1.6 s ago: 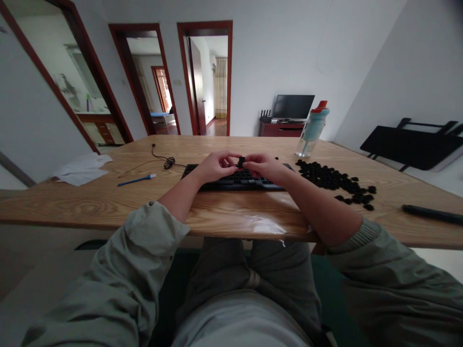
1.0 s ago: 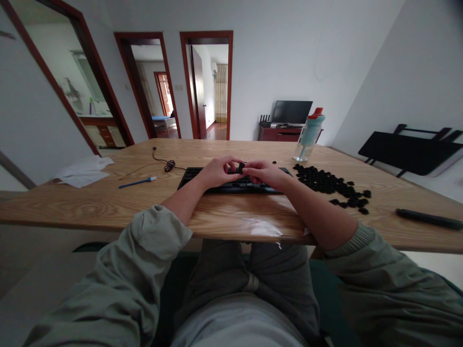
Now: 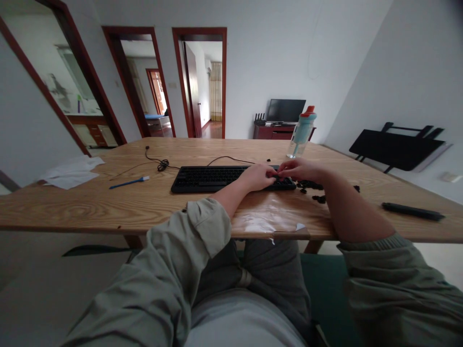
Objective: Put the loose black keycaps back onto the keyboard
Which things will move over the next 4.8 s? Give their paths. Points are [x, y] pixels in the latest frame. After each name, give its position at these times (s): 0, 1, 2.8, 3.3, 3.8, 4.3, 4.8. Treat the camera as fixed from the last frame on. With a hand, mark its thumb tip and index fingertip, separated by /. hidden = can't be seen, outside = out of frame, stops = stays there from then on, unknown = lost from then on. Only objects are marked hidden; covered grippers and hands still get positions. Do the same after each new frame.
left hand: [275, 180]/[278, 177] [274, 182]/[274, 181] [274, 187]/[280, 183] [270, 186]/[270, 181] [272, 187]/[268, 181] [271, 189]/[265, 179] [269, 194]/[262, 174]
right hand: [277, 176]/[277, 177] [280, 184]/[276, 183] [340, 154]/[338, 155] unknown

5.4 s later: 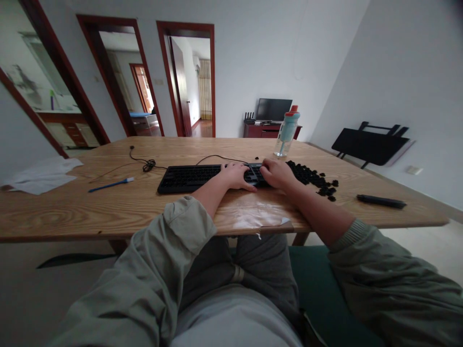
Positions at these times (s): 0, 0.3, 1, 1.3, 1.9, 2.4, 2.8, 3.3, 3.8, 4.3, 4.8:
right hand: [263, 168]/[264, 171] [260, 174]/[266, 177] [256, 177]/[265, 178] [256, 179]/[263, 178] [255, 175]/[262, 178] [261, 177]/[269, 179] [261, 176]/[268, 179] [272, 183]/[268, 180] [260, 177]/[265, 179] [259, 176]/[266, 179] [254, 176]/[266, 178]

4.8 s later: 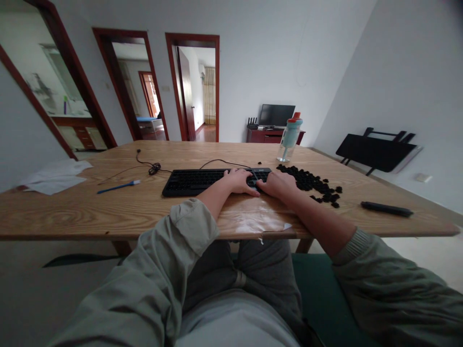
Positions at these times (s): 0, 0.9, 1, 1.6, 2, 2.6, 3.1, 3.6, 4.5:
long black keycap: hidden hidden hidden [267, 181] [274, 167] [265, 170] [266, 170] [255, 165] hidden
left hand: [260, 197]/[253, 176] [260, 198]/[253, 178] [261, 198]/[254, 178] [261, 198]/[254, 176] [261, 197]/[257, 176] [261, 176]/[263, 167] [264, 175]/[266, 169] [252, 170]/[253, 166] [264, 212]/[269, 213]
right hand: [257, 180]/[269, 183] [257, 180]/[268, 180] [256, 180]/[268, 180] [267, 180]/[265, 184] [277, 169]/[274, 170] [268, 170]/[268, 169] [270, 169]/[269, 168] [295, 157]/[295, 154] [281, 214]/[280, 217]

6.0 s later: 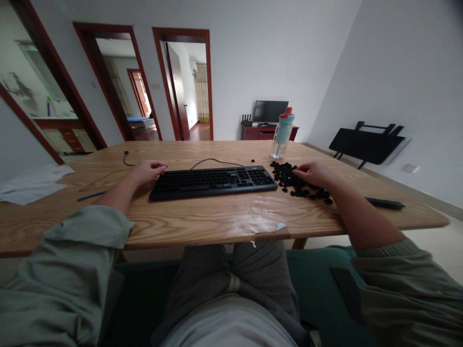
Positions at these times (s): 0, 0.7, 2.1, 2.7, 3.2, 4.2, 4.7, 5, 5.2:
thin metal stabilizer wire: [166, 168] [163, 163] [228, 167] [231, 171] [233, 177] [233, 177] [233, 178] [231, 179] hidden
left hand: [167, 168]/[166, 170] [164, 164]/[164, 163] [226, 170]/[229, 167] [229, 174]/[229, 172] [227, 180]/[230, 179] [228, 179]/[232, 178] [225, 180]/[231, 181] [223, 181]/[229, 182] [217, 173]/[226, 172]
right hand: [293, 174]/[294, 176] [295, 171]/[293, 172] [230, 167]/[226, 168] [237, 173]/[233, 172] [241, 180]/[237, 178] [240, 179]/[235, 177] [240, 181]/[235, 180] [240, 180]/[236, 180] [244, 174]/[239, 174]

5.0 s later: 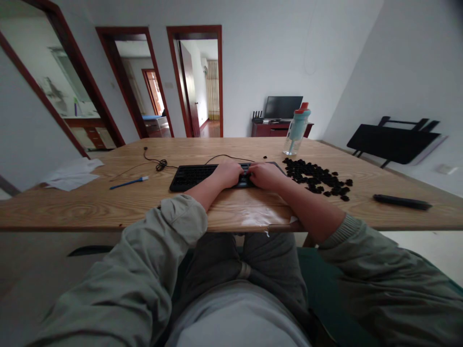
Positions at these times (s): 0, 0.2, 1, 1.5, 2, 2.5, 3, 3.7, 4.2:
left hand: [237, 175]/[242, 177] [231, 168]/[239, 167] [242, 175]/[243, 174] [241, 175]/[241, 176] stops
right hand: [253, 175]/[249, 175] [257, 169]/[252, 169] [253, 172]/[252, 175] [244, 170]/[250, 173] [256, 166]/[254, 170] [244, 170]/[250, 173] [241, 171]/[248, 172] [252, 171]/[254, 175] [241, 169]/[249, 171]

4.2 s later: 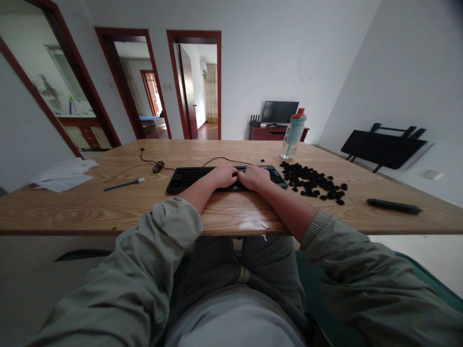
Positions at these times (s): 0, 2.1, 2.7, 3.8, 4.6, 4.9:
thin metal stabilizer wire: hidden hidden [241, 163] [245, 174] [243, 178] [243, 178]
right hand: [238, 171]/[247, 174] [263, 157]/[257, 164] [248, 166]/[247, 166] [249, 176]/[249, 177] [246, 179]/[244, 180] [247, 179]/[246, 182]

